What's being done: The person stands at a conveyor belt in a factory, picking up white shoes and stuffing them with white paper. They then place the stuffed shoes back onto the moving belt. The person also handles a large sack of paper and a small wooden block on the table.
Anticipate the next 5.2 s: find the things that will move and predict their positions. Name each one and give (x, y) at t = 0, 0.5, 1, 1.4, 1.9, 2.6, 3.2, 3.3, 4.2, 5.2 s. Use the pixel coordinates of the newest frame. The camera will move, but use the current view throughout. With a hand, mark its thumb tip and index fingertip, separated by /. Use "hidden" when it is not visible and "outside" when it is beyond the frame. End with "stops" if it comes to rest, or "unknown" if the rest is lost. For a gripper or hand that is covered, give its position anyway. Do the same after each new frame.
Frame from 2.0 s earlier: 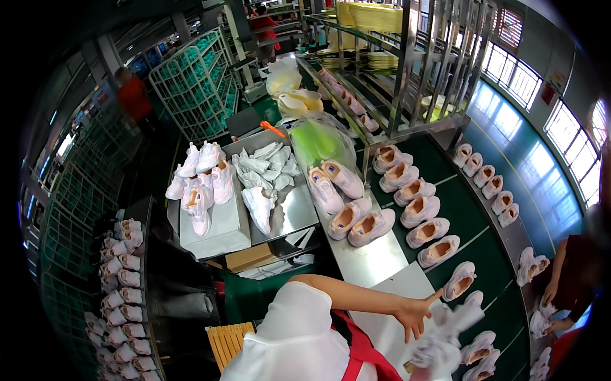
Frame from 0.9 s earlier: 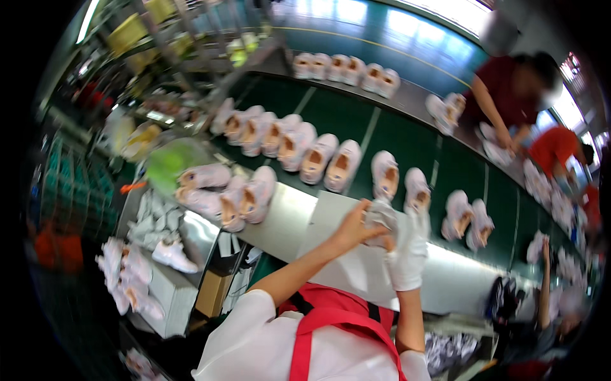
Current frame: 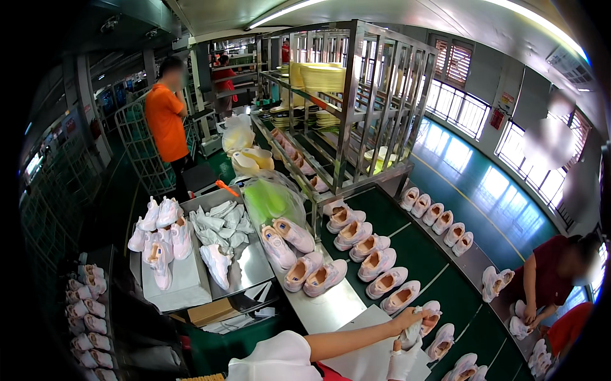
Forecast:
small wooden block: outside outside outside outside outside outside outside outside (378, 376) outside
white paper sheet: (411, 331) (425, 341) (431, 327) hidden hidden hidden hidden hidden hidden hidden
white paper sheet: (368, 352) (368, 352) (368, 352) (368, 352) (368, 352) (368, 352) (368, 352) (368, 352) (365, 356) outside
left hand: (429, 307)/(425, 320) (424, 315)/(427, 312) (433, 321)/(435, 317) (431, 324)/(437, 321) (433, 328)/(439, 324) (411, 297)/(411, 300) (405, 299)/(408, 289) (378, 304)/(382, 295) (371, 369)/(384, 371) outside
right hand: (395, 340)/(412, 330) (416, 352)/(425, 352) (421, 329)/(433, 328) (421, 331)/(425, 332) (434, 331)/(439, 329) outside/(396, 380) outside outside (375, 379)/(381, 376) outside

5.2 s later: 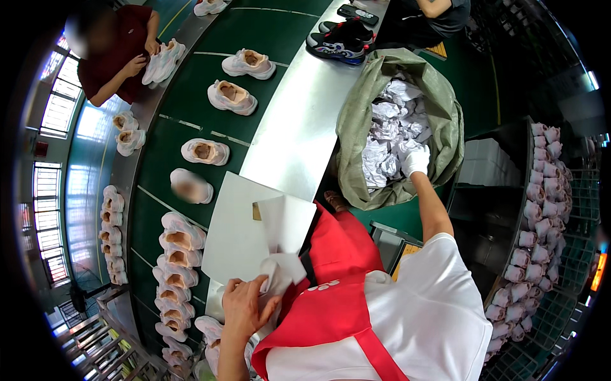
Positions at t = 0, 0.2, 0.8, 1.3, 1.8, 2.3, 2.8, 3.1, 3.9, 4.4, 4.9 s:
white paper sheet: (279, 262) (279, 271) (231, 297) (239, 316) (210, 317) (220, 277) (201, 285) (198, 264) (188, 213) (185, 207) hidden
crumpled white paper wad: (407, 150) (409, 137) (203, 272) hidden hidden hidden hidden hidden hidden hidden hidden
left hand: (272, 294)/(264, 290) (267, 291)/(259, 287) (222, 277)/(208, 275) (189, 275)/(166, 264) (214, 277)/(254, 245) (214, 256)/(217, 235) (197, 259)/(196, 262) (193, 239)/(197, 234) (183, 200)/(182, 199) (190, 206)/(179, 202) (184, 205)/(171, 204)
right hand: (405, 149)/(407, 142) (420, 133)/(421, 131) (205, 250)/(193, 221) (210, 305)/(194, 276) (247, 311)/(210, 295) (211, 264)/(203, 235) (230, 285)/(197, 255) (229, 266)/(204, 248) (199, 212)/(193, 199) (197, 207)/(186, 196) (202, 201)/(196, 188)

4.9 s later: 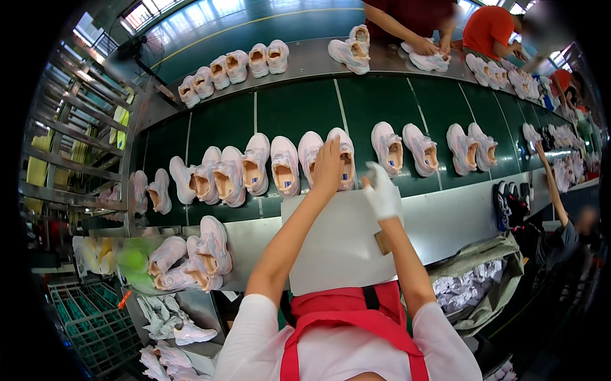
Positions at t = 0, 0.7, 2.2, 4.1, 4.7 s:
small wooden block: (384, 242) (368, 242) (384, 238) hidden hidden
white paper sheet: (342, 242) (342, 239) (340, 251) (404, 270) (387, 278)
left hand: (342, 158)/(339, 142) (354, 238)/(364, 230) (339, 245)/(343, 245) (390, 244)/(389, 236) (393, 276)/(364, 218)
right hand: (364, 179)/(371, 166) (367, 241)/(367, 237) (380, 242)/(385, 234) (438, 243)/(439, 227) (368, 277)/(383, 240)

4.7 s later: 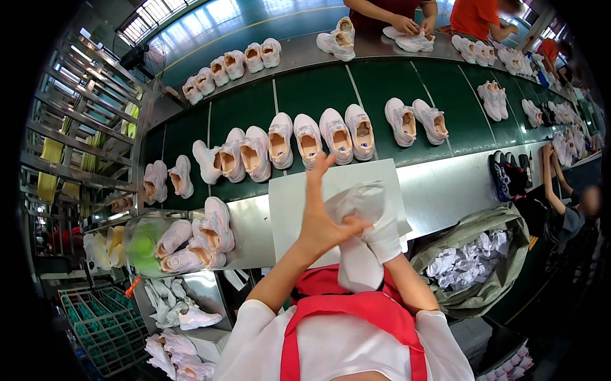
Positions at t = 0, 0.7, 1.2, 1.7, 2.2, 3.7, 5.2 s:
white paper sheet: (359, 224) (331, 225) (339, 192) (328, 187) (357, 148) hidden hidden
white paper sheet: (329, 211) (329, 211) (329, 211) (329, 211) (329, 211) (327, 204) (331, 243)
left hand: (365, 220)/(327, 163) (316, 177)/(350, 186) (346, 199)/(341, 182) (338, 169)/(330, 167) (342, 128)/(338, 120) (339, 224)/(347, 197) (335, 235)/(326, 231)
right hand: (342, 225)/(356, 191) (333, 257)/(325, 245) (334, 212)/(347, 174) (325, 209)/(329, 186) (360, 164)/(372, 148) (371, 200)/(381, 183) (395, 213)/(401, 204)

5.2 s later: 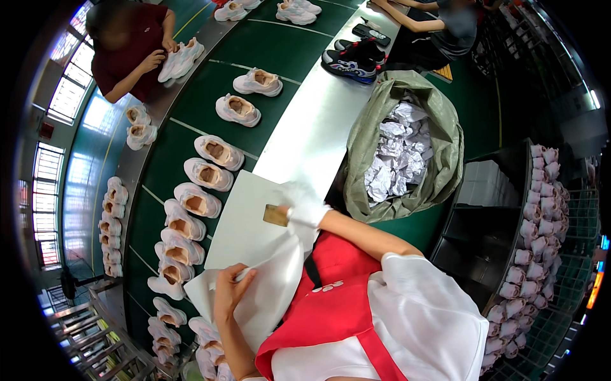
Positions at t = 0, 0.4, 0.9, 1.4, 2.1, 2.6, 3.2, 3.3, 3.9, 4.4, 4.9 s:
white paper sheet: (253, 286) (254, 278) (252, 285) (237, 292) (200, 300) (223, 286) (210, 297) (235, 311) (209, 279) (210, 271) (206, 206)
crumpled white paper wad: hidden (399, 130) (414, 109) (347, 102) (209, 264) hidden hidden hidden hidden hidden hidden
left hand: (256, 272)/(250, 275) (264, 269)/(256, 267) (277, 279)/(269, 269) (276, 293)/(269, 283) (213, 259)/(181, 245) (238, 265)/(202, 244) (221, 273)/(247, 259) (215, 264)/(244, 247) (226, 254)/(222, 249) (200, 242)/(202, 235) (196, 193)/(202, 187)
right hand: (288, 200)/(284, 190) (394, 135)/(392, 126) (440, 105)/(439, 104) (389, 111)/(381, 106) (239, 277)/(221, 222) (235, 275)/(225, 239) (245, 280)/(228, 279) (257, 303)/(241, 307) (239, 266)/(216, 237) (236, 263)/(220, 240) (234, 206)/(231, 187)

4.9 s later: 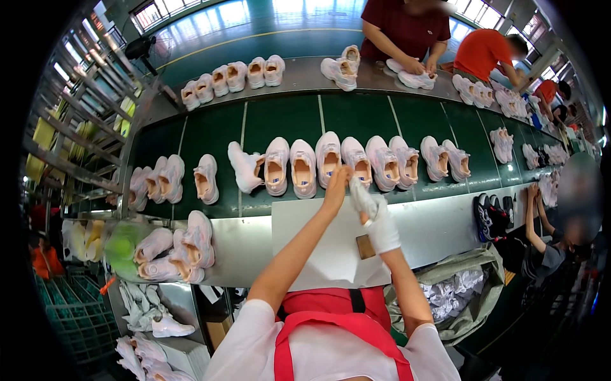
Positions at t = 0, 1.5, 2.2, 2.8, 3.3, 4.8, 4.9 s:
small wooden block: (366, 247) (366, 247) (361, 246) (355, 248) (368, 253) (407, 269) hidden
white paper sheet: (329, 244) (329, 244) (329, 244) (319, 243) (325, 260) (382, 280) (402, 285)
crumpled white paper wad: hidden hidden hidden hidden hidden (437, 262) (409, 253)
left hand: (346, 170)/(351, 172) (366, 161)/(366, 157) (339, 253)/(351, 237) (339, 244)/(343, 239) (334, 251)/(330, 251) (384, 293)/(390, 288) (392, 277)/(400, 273)
right hand: (360, 215)/(373, 202) (371, 166)/(374, 161) (360, 249)/(366, 240) (353, 249)/(356, 244) (367, 256)/(368, 253) (447, 271)/(451, 260) (420, 263)/(419, 248)

